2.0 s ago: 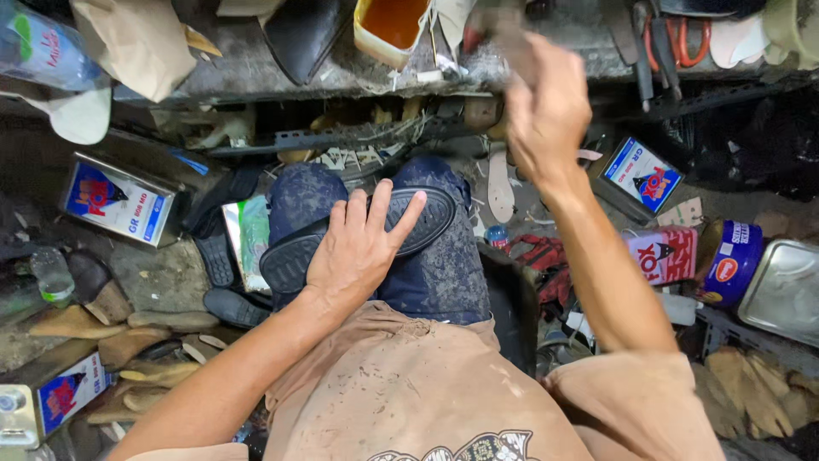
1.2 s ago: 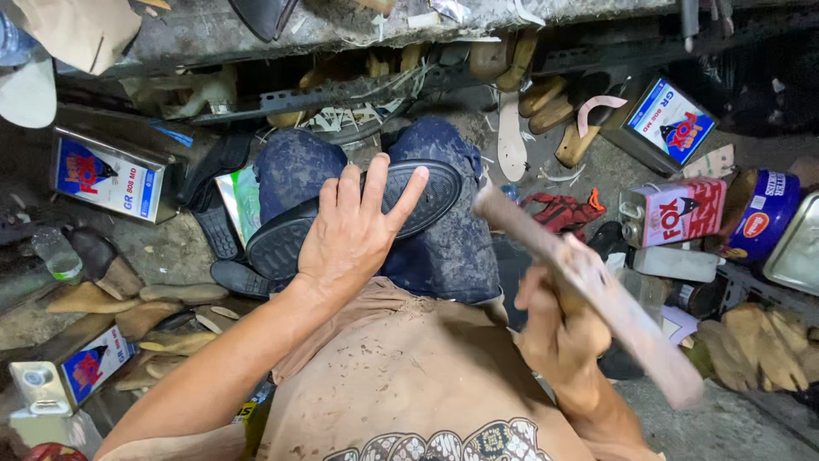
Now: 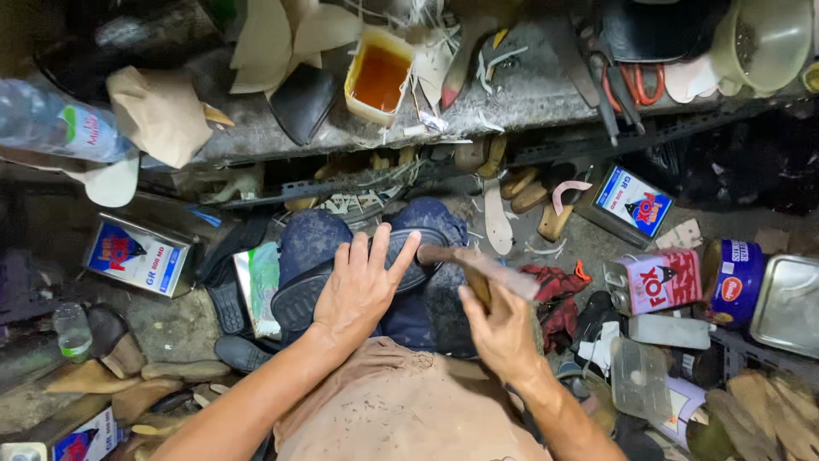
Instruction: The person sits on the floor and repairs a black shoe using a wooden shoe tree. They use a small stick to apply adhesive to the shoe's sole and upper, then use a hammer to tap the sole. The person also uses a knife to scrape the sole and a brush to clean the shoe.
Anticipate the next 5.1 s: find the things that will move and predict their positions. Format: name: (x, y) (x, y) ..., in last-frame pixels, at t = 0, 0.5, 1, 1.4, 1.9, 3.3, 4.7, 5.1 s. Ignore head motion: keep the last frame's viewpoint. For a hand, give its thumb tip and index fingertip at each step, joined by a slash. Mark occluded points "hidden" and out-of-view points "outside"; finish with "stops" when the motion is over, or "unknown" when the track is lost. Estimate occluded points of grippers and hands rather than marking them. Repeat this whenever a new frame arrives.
black shoe on a wooden last: (361, 278) (330, 290) (383, 288) (348, 269) (322, 281) (374, 373) (335, 374) (339, 377)
hammer with a wooden handle: (480, 282) (536, 77) (514, 117) stops
thin wooden stick: (415, 96) hidden hidden hidden hidden hidden (418, 136) (401, 336)
left hand: (383, 266)/(414, 238) (368, 301)/(286, 225) (335, 261)/(380, 252) (307, 315)/(350, 316) (311, 282)/(301, 250) (380, 419)/(360, 348) (373, 408)/(317, 344) (383, 402)/(332, 342)
right hand: (473, 286)/(484, 294) (530, 113)/(539, 79) (355, 336)/(417, 254) (355, 297)/(353, 222) (359, 294)/(338, 227) (397, 417)/(397, 336) (457, 130)/(446, 120) (487, 295)/(469, 272)

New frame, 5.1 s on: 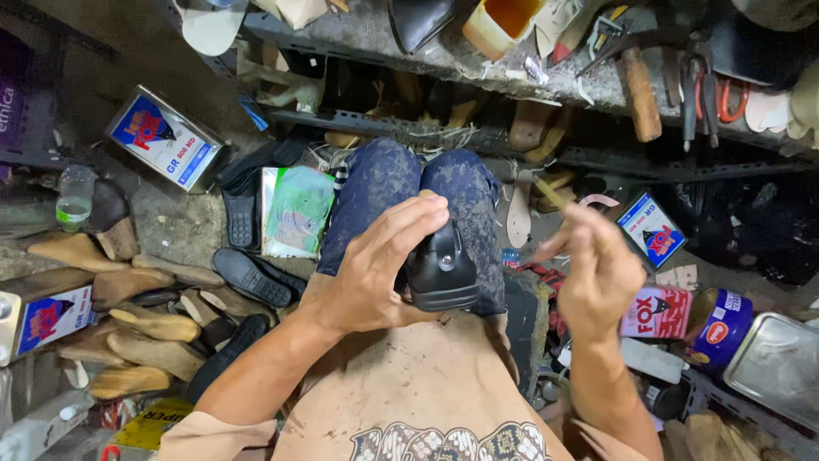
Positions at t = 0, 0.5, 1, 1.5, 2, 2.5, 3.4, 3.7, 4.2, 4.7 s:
black shoe on a wooden last: (438, 260) (449, 280) (476, 269) (458, 272) (437, 272) (401, 265) (373, 265) (386, 252) (408, 233) (413, 228)
thin wooden stick: (563, 207) (509, 257) (536, 366) (535, 350) (522, 343) (458, 336) (434, 297) (456, 215) (457, 207) (435, 282)
left hand: (468, 298)/(449, 221) (478, 315)/(467, 240) (505, 326)/(511, 233) (477, 334)/(495, 237) (463, 320)/(448, 238) (406, 337)/(369, 249) (352, 329)/(318, 274) (344, 313)/(305, 250) (370, 277)/(410, 264) (383, 284)/(425, 260)
right hand: (575, 237)/(558, 214) (479, 327)/(501, 268) (540, 423)/(525, 373) (537, 391)/(530, 359) (543, 378)/(522, 348) (489, 359)/(452, 350) (458, 308)/(431, 309) (431, 284)/(446, 230) (443, 249)/(444, 218) (441, 289)/(432, 283)

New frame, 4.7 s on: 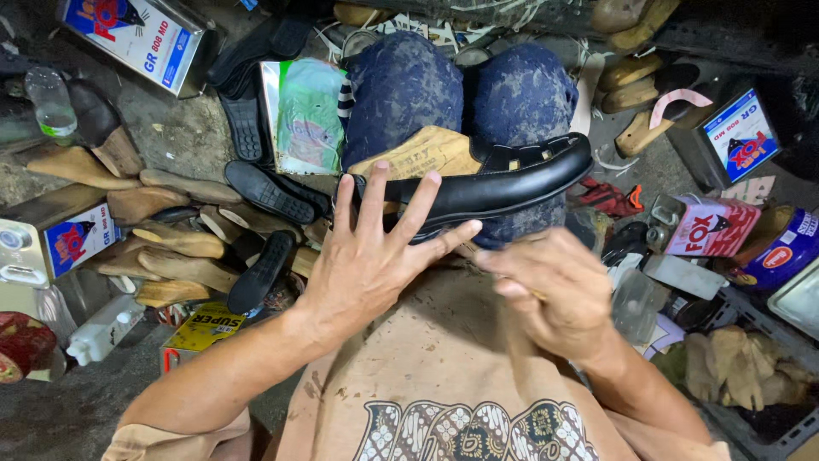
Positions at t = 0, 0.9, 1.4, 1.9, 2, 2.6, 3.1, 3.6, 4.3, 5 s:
black shoe on a wooden last: (463, 179) (461, 181) (463, 178) (464, 178) (464, 178) (463, 181) (466, 182) (483, 179) (477, 179) (547, 216)
thin wooden stick: (499, 274) (546, 159) (538, 256) (549, 250) (535, 253) (600, 233) (657, 202) (551, 252) (589, 266) (686, 203)
left hand: (422, 249)/(480, 229) (421, 240)/(484, 227) (420, 238)/(490, 226) (424, 239)/(492, 225) (427, 240)/(491, 224) (445, 256)/(488, 226) (422, 238)/(482, 229) (460, 250)/(507, 225) (448, 249)/(503, 226) (451, 203)/(461, 163)
right hand: (509, 289)/(492, 270) (506, 221)/(532, 172) (545, 282)/(528, 250) (542, 277)/(533, 255) (536, 280)/(522, 257) (612, 257)/(581, 246) (674, 220)/(636, 205) (551, 281)/(533, 256) (593, 273)/(570, 255) (629, 303)/(652, 251)

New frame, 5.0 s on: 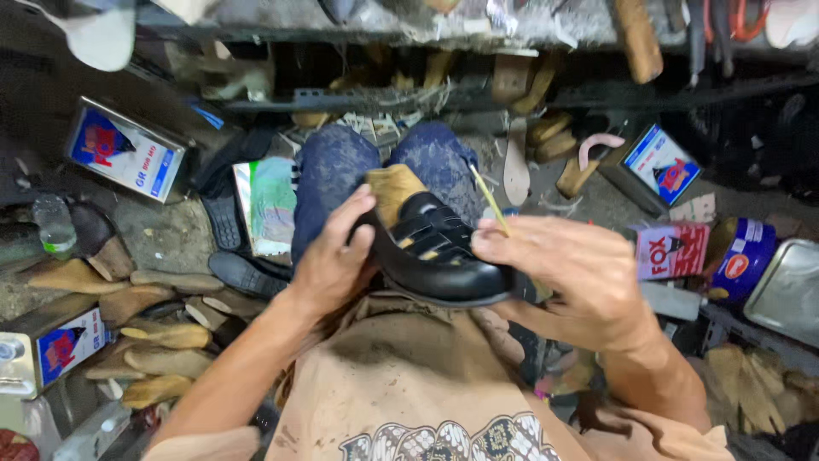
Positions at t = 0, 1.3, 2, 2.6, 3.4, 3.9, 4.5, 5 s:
black shoe on a wooden last: (429, 243) (410, 270) (418, 258) (420, 253) (413, 262) (384, 261) (382, 266) (366, 262)
thin wooden stick: (495, 211) (502, 280) (510, 377) (507, 375) (518, 375) (464, 370) (477, 396) outside
left hand: (369, 249)/(371, 216) (442, 340)/(418, 267) (495, 335)/(469, 247) (494, 331)/(456, 249) (445, 328)/(385, 253) (383, 347)/(314, 275) (374, 351)/(306, 279) (343, 356)/(267, 279)
right hand: (482, 295)/(481, 250) (455, 327)/(479, 277) (508, 413)/(500, 374) (506, 407)/(501, 375) (519, 417)/(501, 372) (487, 400)/(452, 377) (473, 444)/(448, 411) (423, 431)/(434, 451)

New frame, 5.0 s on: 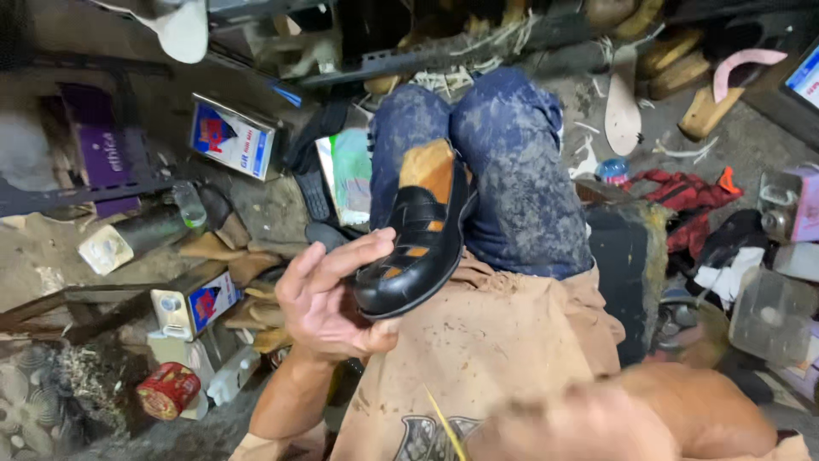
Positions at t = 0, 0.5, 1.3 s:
black shoe on a wooden last: (420, 230) (414, 233) (383, 230)
thin wooden stick: (454, 438) (460, 352) (409, 204)
left hand: (401, 327)/(318, 251) (386, 320)/(371, 270) (328, 306)/(317, 267)
right hand: (490, 408)/(503, 429) (477, 383)/(444, 354) (404, 269)/(396, 216)

